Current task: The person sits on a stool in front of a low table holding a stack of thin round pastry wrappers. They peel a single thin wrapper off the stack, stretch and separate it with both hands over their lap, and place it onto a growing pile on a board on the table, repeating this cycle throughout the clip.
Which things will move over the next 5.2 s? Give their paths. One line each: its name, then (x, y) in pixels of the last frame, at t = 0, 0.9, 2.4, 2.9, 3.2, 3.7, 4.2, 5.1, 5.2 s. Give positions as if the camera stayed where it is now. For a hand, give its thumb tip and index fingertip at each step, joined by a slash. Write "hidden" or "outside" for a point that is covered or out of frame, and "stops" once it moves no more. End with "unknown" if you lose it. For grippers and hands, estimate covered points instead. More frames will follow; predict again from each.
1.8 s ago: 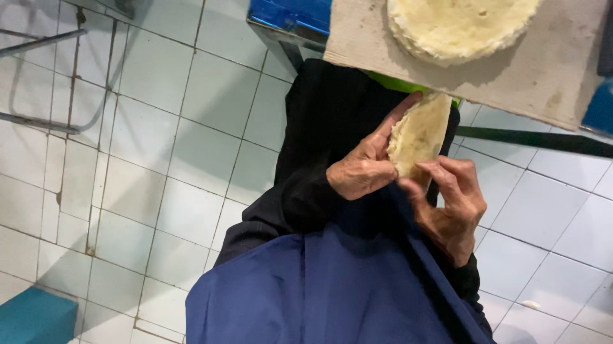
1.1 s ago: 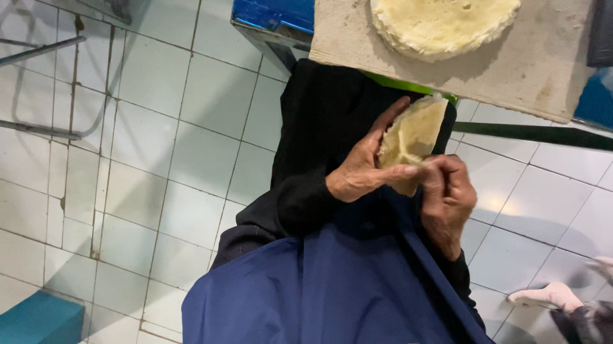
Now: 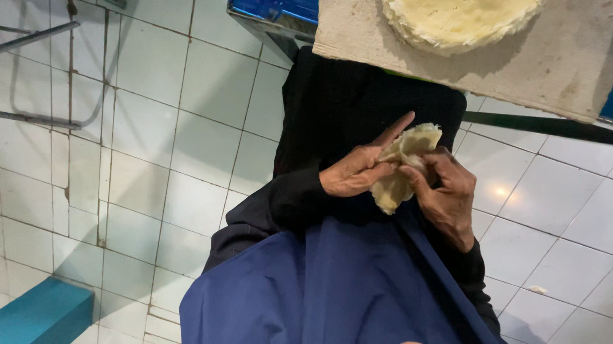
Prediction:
small stack of pastry wrappers: (400, 167) (392, 165) (340, 118) (341, 119) (341, 119) (360, 121) (380, 125) (431, 131) (430, 134)
thin round pastry wrapper: hidden (425, 160) hidden outside outside outside stops
left hand: (394, 166)/(416, 136) (393, 158)/(404, 147) (327, 102)/(343, 96) (327, 101)/(344, 92) (328, 101)/(344, 93) (346, 105)/(360, 97) (363, 106)/(382, 94) (407, 174)/(434, 118) (409, 174)/(436, 119)
right hand: (408, 169)/(421, 155) (426, 163)/(429, 157) unknown

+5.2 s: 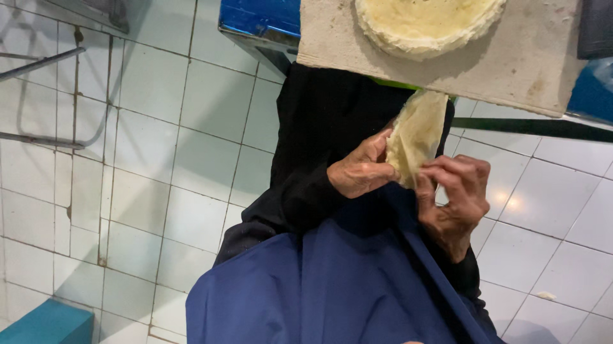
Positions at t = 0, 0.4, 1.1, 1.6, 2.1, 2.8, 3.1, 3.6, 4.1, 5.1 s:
small stack of pastry wrappers: (416, 137) (409, 141) (399, 139) (380, 156) (359, 149) (351, 137) (333, 128) stops
thin round pastry wrapper: hidden (438, 159) (410, 168) (404, 175) (412, 168) (427, 162) (559, 94) outside outside outside
left hand: (398, 176)/(421, 122) (401, 159)/(412, 123) (393, 157)/(402, 144) (383, 151)/(391, 143) (348, 131)/(362, 127) (331, 116)/(350, 107) (321, 109)/(337, 106) stops
right hand: (418, 172)/(425, 170) (465, 164)/(457, 159) (418, 165)/(422, 155) (416, 169)/(418, 160) (442, 166)/(438, 151) (459, 159)/(459, 145) (580, 93)/(598, 72) outside (411, 52)/(431, 28) outside

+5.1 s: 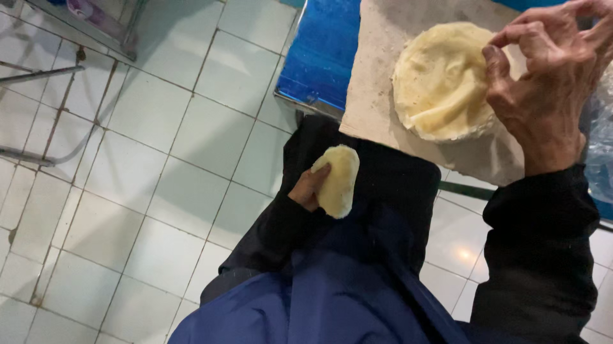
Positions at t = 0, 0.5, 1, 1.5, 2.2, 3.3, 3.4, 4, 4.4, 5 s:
small stack of pastry wrappers: (336, 181) (337, 180) (338, 179) (329, 203) (317, 207) stops
thin round pastry wrapper: (455, 80) (452, 80) (454, 80) (487, 106) (431, 227) (458, 77) (455, 76) (465, 77) (460, 77) (456, 100)
left hand: (329, 162)/(342, 160) (329, 161)/(343, 160) (330, 162)/(343, 161) (327, 187)/(334, 178) (430, 211)/(455, 159) (448, 40)/(451, 15) (443, 38)/(454, 9) (406, 97)/(412, 87) (408, 89)/(409, 82) (316, 164)/(308, 151)
right hand: (515, 65)/(510, 64) (479, 69)/(495, 51) (491, 70)/(505, 47) (517, 118)/(542, 83) (471, 226)/(474, 200) (495, 55)/(515, 32) (495, 58)/(517, 32) (430, 127)/(441, 122) (430, 124)/(437, 118) (383, 204)/(383, 196)

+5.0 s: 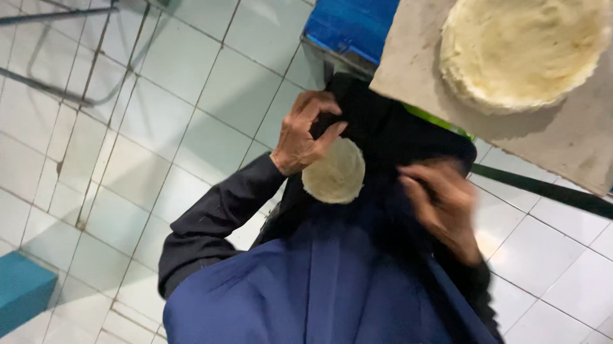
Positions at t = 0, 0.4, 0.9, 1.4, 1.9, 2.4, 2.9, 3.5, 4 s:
small stack of pastry wrappers: (333, 170) (335, 171) (392, 181) (428, 195) (427, 194) (441, 170) (426, 178) (438, 177) (437, 173)
left hand: (340, 126)/(332, 112) (328, 166)/(324, 146) (381, 178)/(394, 158) (401, 171)/(418, 180) (405, 173)/(426, 175) (422, 206)/(435, 188) (417, 190)/(423, 178) (419, 175)/(426, 165) (419, 174)/(430, 154)
right hand: (406, 178)/(408, 168) (350, 167)/(359, 152) (417, 189)/(428, 158) (452, 181)/(469, 162) (455, 192)/(490, 185) (436, 194)/(444, 190) (427, 198)/(426, 194) (418, 200)/(433, 193) (419, 207)/(436, 198)

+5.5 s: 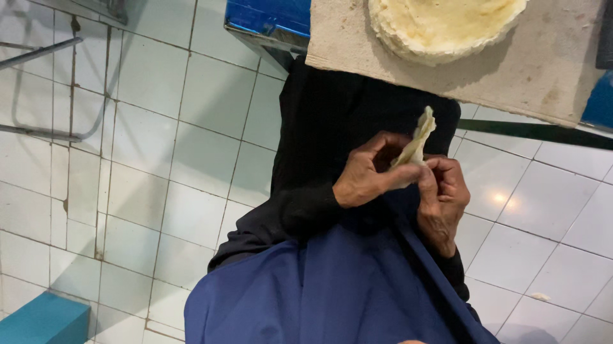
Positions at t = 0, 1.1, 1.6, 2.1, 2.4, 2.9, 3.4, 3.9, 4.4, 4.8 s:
small stack of pastry wrappers: (416, 143) (397, 163) (387, 158) (389, 143) (375, 133) (323, 123) (326, 131) (318, 135) (316, 137) (355, 132)
thin round pastry wrapper: hidden (420, 161) (416, 163) (418, 154) (417, 155) (468, 163) outside outside (442, 8) (442, 8)
left hand: (406, 172)/(404, 147) (394, 157)/(395, 149) (391, 147)/(392, 136) (379, 140)/(380, 128) (348, 123)/(356, 109) (286, 104)/(294, 89) (301, 106)/(306, 93) (299, 114)/(306, 104) (297, 118)/(301, 107) (321, 110)/(345, 92)
right hand: (425, 169)/(426, 165) (419, 172)/(421, 153) (425, 162)/(423, 153) (423, 152)/(420, 144) (447, 153)/(440, 141) (516, 153)/(508, 147) outside (404, 26)/(413, 3) (522, 38)/(523, 15) (461, 131)/(460, 119)

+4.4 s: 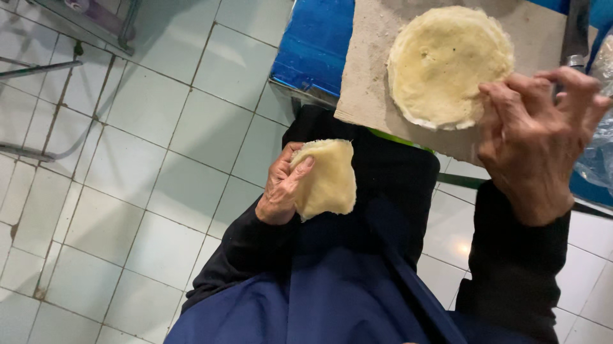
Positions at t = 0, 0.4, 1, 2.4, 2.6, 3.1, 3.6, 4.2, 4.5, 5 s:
small stack of pastry wrappers: (325, 178) (362, 176) (405, 179) (402, 181) (403, 183) (401, 188) (398, 185) (400, 186) (399, 189) (392, 209)
left hand: (310, 160)/(312, 150) (334, 154)/(353, 141) (384, 204)/(399, 146) (394, 214)/(393, 143) (398, 221)/(398, 147) (395, 220)/(395, 152) (396, 211)/(392, 152) (400, 211)/(398, 152) (391, 211)/(399, 157) (375, 218)/(397, 164)
right hand: (497, 116)/(497, 100) (455, 183)/(455, 173) (391, 223)/(402, 212) (399, 218)/(409, 213) (408, 213)/(413, 211) (419, 209)/(417, 210) (405, 222)/(408, 213) (398, 220)/(402, 209) (405, 211)/(411, 208) (418, 214)/(413, 210)

